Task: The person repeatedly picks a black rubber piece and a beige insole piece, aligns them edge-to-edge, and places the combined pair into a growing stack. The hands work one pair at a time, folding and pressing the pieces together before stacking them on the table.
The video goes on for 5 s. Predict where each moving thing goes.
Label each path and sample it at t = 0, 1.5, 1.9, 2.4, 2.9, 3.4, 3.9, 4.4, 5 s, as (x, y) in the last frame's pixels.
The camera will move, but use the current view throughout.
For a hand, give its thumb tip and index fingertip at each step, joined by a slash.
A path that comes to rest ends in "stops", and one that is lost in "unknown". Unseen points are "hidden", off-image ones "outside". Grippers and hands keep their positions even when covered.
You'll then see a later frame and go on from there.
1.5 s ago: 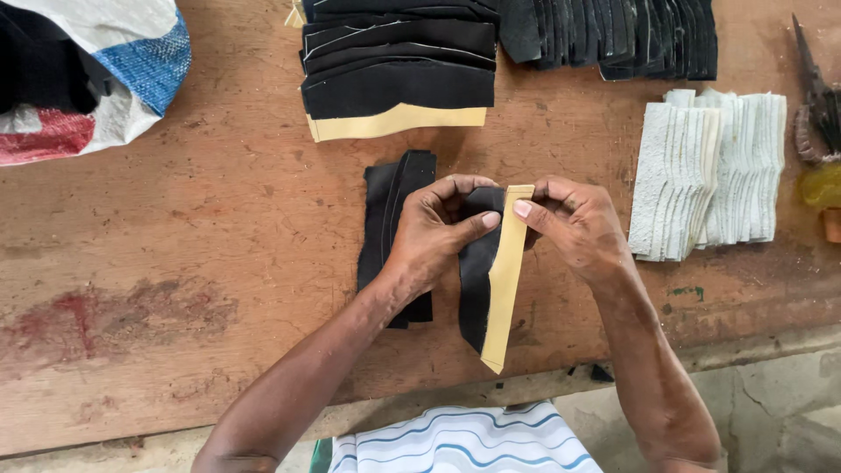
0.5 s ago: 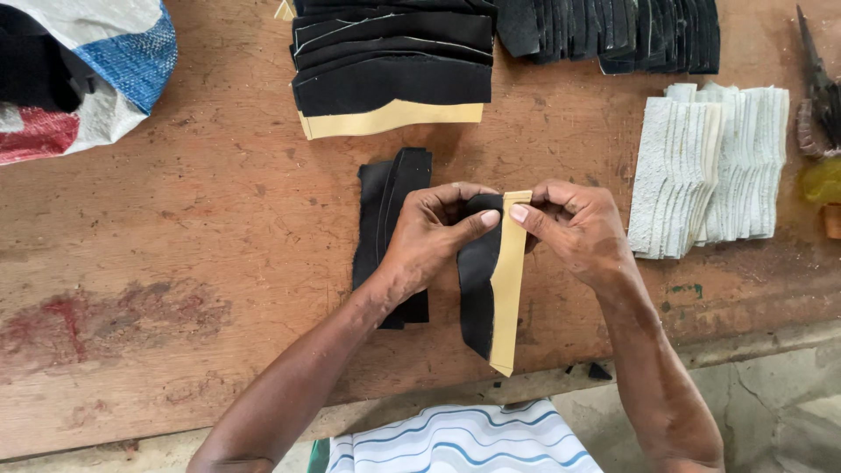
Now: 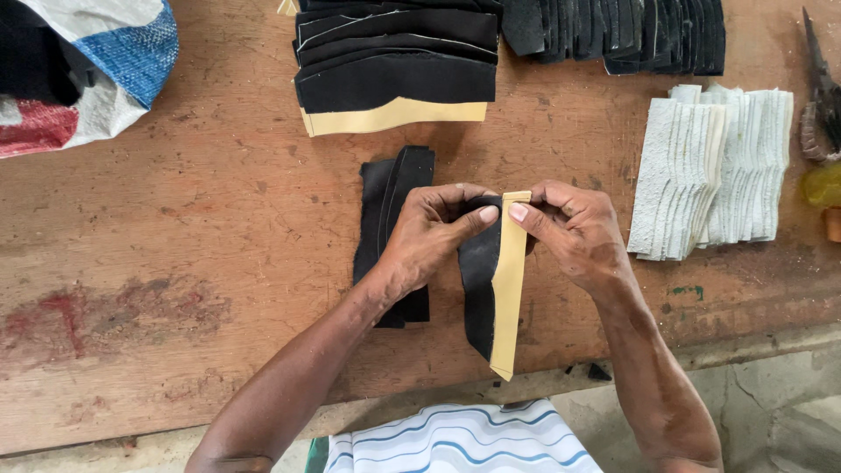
joined black rubber piece and beige strip: (494, 281) (547, 173) (515, 222) (499, 236) (498, 230) (498, 229) (501, 222) (496, 223) (492, 226)
left hand: (493, 215)/(500, 201) (473, 208)/(466, 182) (499, 236)/(507, 202) (493, 227)/(494, 213) (493, 221)/(489, 202) stops
right hand: (516, 210)/(511, 207) (551, 241)/(557, 191) (532, 233)/(526, 212) (513, 231)/(516, 212) (511, 221)/(520, 207) (510, 215)/(518, 204) (509, 219)/(517, 197) (511, 221)/(509, 201) (505, 220)/(505, 203)

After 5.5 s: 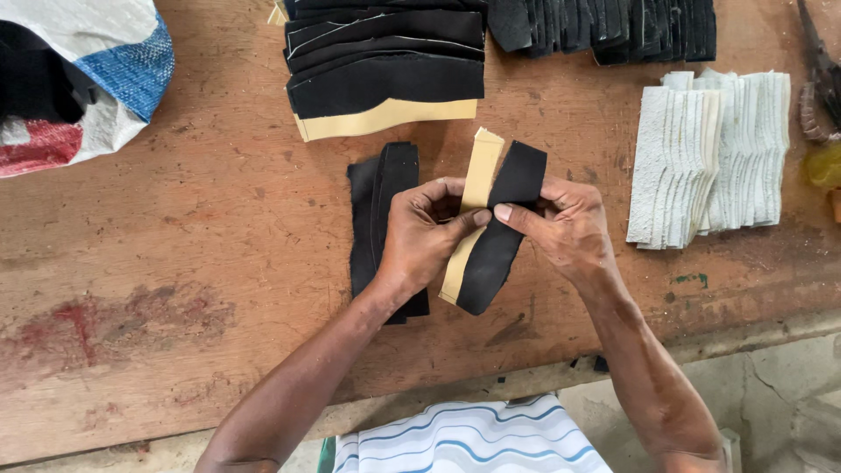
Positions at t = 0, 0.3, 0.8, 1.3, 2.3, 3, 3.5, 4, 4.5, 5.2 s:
joined black rubber piece and beige strip: (491, 222) (489, 223) (485, 238) (489, 246) (494, 246) (497, 255) (494, 263) stops

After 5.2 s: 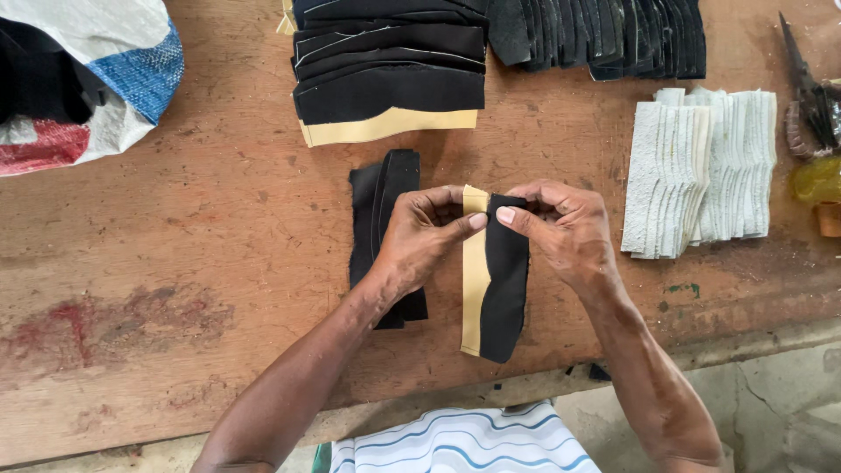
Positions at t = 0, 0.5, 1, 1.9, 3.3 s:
joined black rubber piece and beige strip: (493, 276) (491, 280) (490, 279) (499, 281) (390, 117)
left hand: (484, 219)/(487, 201) (486, 224)/(489, 207) (478, 207)/(488, 210) (479, 216)/(485, 205) (382, 220)/(382, 172)
right hand: (504, 214)/(504, 200) (502, 216)/(500, 203) (498, 216)/(495, 207) (491, 211)/(486, 207) (426, 121)/(410, 81)

